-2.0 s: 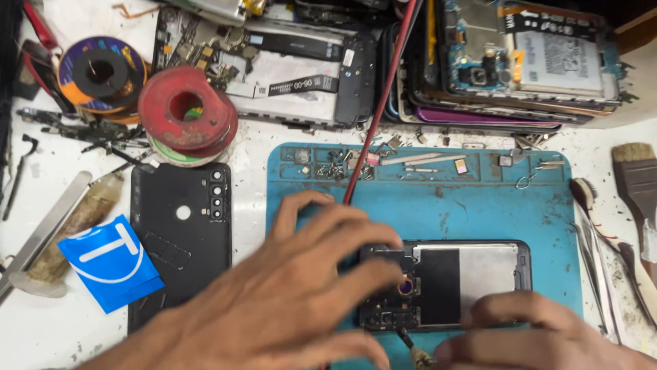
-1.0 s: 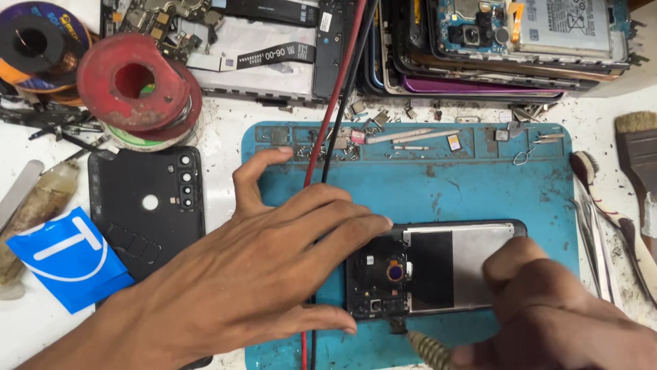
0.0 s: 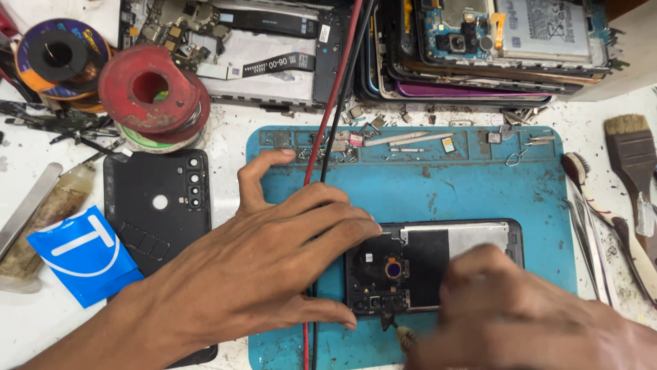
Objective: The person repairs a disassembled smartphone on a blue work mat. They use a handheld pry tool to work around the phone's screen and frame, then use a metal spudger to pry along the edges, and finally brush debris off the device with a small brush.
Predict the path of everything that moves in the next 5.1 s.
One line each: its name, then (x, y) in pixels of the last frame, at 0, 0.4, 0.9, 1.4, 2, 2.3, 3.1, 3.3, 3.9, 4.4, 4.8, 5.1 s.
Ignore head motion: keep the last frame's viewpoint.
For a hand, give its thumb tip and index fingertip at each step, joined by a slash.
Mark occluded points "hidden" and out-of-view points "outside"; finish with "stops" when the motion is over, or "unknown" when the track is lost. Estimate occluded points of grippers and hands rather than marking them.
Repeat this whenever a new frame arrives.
black smartphone with back cover removed: (433, 267) (434, 265) (433, 269) (424, 262) (424, 262) (424, 262) (424, 262) (424, 262) (418, 267) (417, 268) (422, 273) (423, 275)
cream and yellow screwdriver: (413, 343) (506, 329) (525, 133) (532, 188) (529, 211) (524, 233) (502, 276) (498, 277) (436, 270) (420, 279) (406, 270) (390, 274)
left hand: (346, 334)/(367, 234) (352, 333)/(357, 238) (352, 340)/(356, 245) (368, 272)/(366, 241) (367, 274)/(362, 257) (368, 271)/(360, 256) (371, 336)/(372, 210) (372, 337)/(372, 211) (372, 333)/(371, 212) (363, 341)/(367, 207) (353, 338)/(368, 204) (358, 335)/(368, 202)
right hand: outside/(444, 359) (458, 321)/(428, 271) (475, 153)/(502, 122) (509, 211)/(496, 184) (502, 235)/(489, 208) (489, 246)/(476, 210) (453, 291)/(442, 246) (442, 297)/(437, 251) (427, 311)/(403, 255) (393, 297)/(382, 242) (399, 290)/(401, 242) (371, 279)/(353, 250)

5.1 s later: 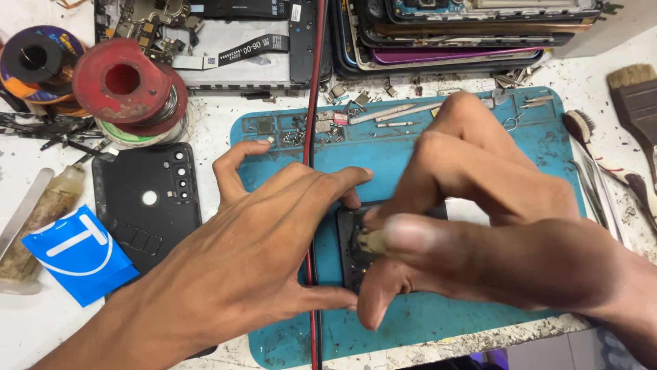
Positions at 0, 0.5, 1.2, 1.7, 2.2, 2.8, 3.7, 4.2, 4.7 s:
black smartphone with back cover removed: (421, 247) (421, 256) (435, 243) (422, 245) (415, 233) (449, 254) (424, 215) (440, 225) (434, 236)
cream and yellow screwdriver: (378, 242) (387, 221) (563, 144) (610, 169) stops
white and maroon toothbrush: (623, 177) (623, 177) (623, 177) (623, 177) (623, 177) (623, 177) outside outside outside
left hand: (361, 317)/(359, 179) (349, 304)/(349, 182) (340, 307)/(350, 184) (328, 297)/(333, 187) (326, 274)/(287, 136) (347, 267)/(367, 244) (415, 270)/(399, 171) (418, 304)/(440, 241) (415, 323)/(455, 271)
right hand: (364, 254)/(338, 220) (393, 262)/(393, 202) (556, 186)/(593, 79) (487, 277)/(501, 184) (488, 239)/(464, 205) (458, 284)/(462, 268) (641, 201)/(654, 169) (589, 232)/(610, 190) (505, 258)/(515, 151)

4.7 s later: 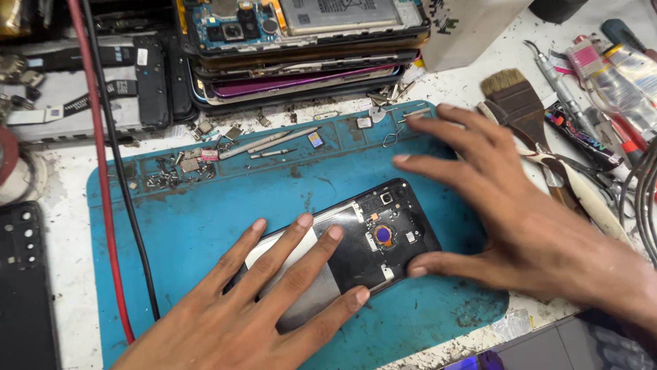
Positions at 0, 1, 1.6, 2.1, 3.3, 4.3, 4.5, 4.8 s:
black smartphone with back cover removed: (334, 262) (337, 260) (348, 256) (347, 260) (321, 253) (314, 257) (312, 262) (310, 276)
straight metal tweezers: hidden hidden hidden hidden (507, 239) (568, 350) (550, 351) (473, 332)
left hand: (327, 362)/(364, 297) (317, 355)/(355, 294) (283, 323)/(366, 290) (307, 326)/(332, 292) (312, 344)/(335, 290) (335, 330)/(356, 283) (361, 320)/(384, 287) (371, 316)/(396, 292)
right hand: (422, 274)/(403, 164) (401, 284)/(381, 125) (388, 287)/(367, 136) (370, 301)/(345, 172) (510, 262)/(516, 236) (521, 342)/(523, 324) (500, 325)/(514, 312) (471, 332)/(492, 326)

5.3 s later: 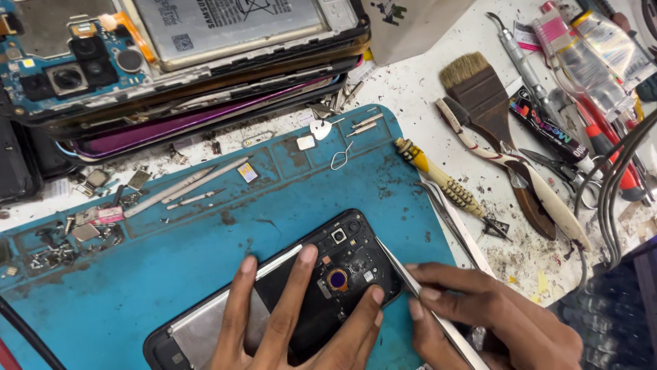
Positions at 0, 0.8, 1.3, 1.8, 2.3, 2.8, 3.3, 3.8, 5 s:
black smartphone with back cover removed: (275, 308) (283, 313) (286, 309) (289, 307) (297, 303) (298, 325) (303, 331) (303, 323) (320, 321)
straight metal tweezers: (441, 319) (448, 314) (489, 277) (473, 212) (477, 181) (492, 220) (480, 222) (483, 216) (371, 252)
left hand: (360, 338)/(373, 308) (372, 332)/(379, 296) (370, 331)/(377, 302) (349, 346)/(361, 315) (326, 325)/(330, 294) (338, 348)/(339, 328) (333, 346)/(335, 336) (350, 344)/(344, 333) (352, 351)/(347, 317)
right hand: (436, 320)/(448, 314) (431, 305)/(446, 299) (423, 270)/(432, 255) (424, 237)/(420, 217) (433, 212)/(424, 189) (439, 243)/(429, 238) (423, 253)/(409, 245) (419, 261)/(402, 253) (314, 298)/(300, 280)

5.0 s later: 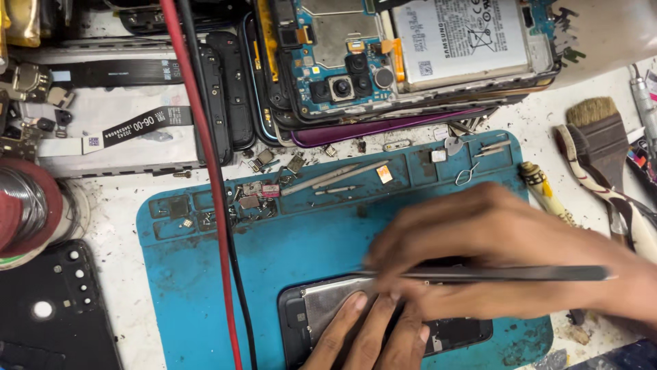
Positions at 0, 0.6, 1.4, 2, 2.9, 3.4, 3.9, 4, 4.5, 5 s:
black smartphone with back cover removed: (385, 317) (403, 308) (406, 309) (381, 307) (394, 312) (393, 315) (386, 302) (383, 301) (361, 300) (352, 303)
straight metal tweezers: (488, 273) (483, 269) (444, 272) (550, 248) (434, 258) (390, 260) (470, 239) (517, 229) (607, 251) (538, 330)
left hand: (412, 350)/(415, 319) (426, 317)/(423, 296) (419, 319)/(427, 297) (407, 334)/(415, 315) (417, 335)/(416, 300) (399, 344)/(407, 320) (393, 364)/(400, 323) (394, 357)/(401, 316) (371, 351)/(386, 312) (352, 340)/(371, 310)
right hand: (427, 302)/(404, 281) (390, 308)/(376, 286) (346, 309)/(344, 288) (467, 271)/(456, 248) (349, 294)/(349, 279) (313, 315)/(301, 287) (387, 290)/(382, 261) (426, 274)/(420, 248) (493, 265)/(489, 240) (468, 321)/(478, 253)

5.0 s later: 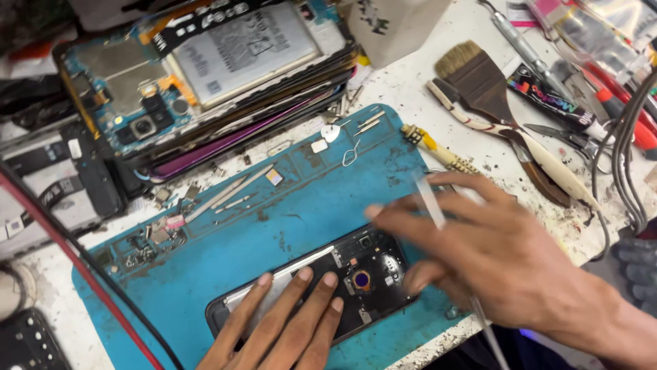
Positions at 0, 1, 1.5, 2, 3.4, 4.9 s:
straight metal tweezers: (462, 272) (465, 335) (453, 336) (485, 286) (487, 315) (494, 358)
right hand: (407, 284)/(386, 217) (467, 336)/(456, 316) (430, 328)/(430, 309) (412, 268)/(409, 246) (427, 285)/(429, 267) (457, 331)/(460, 319)

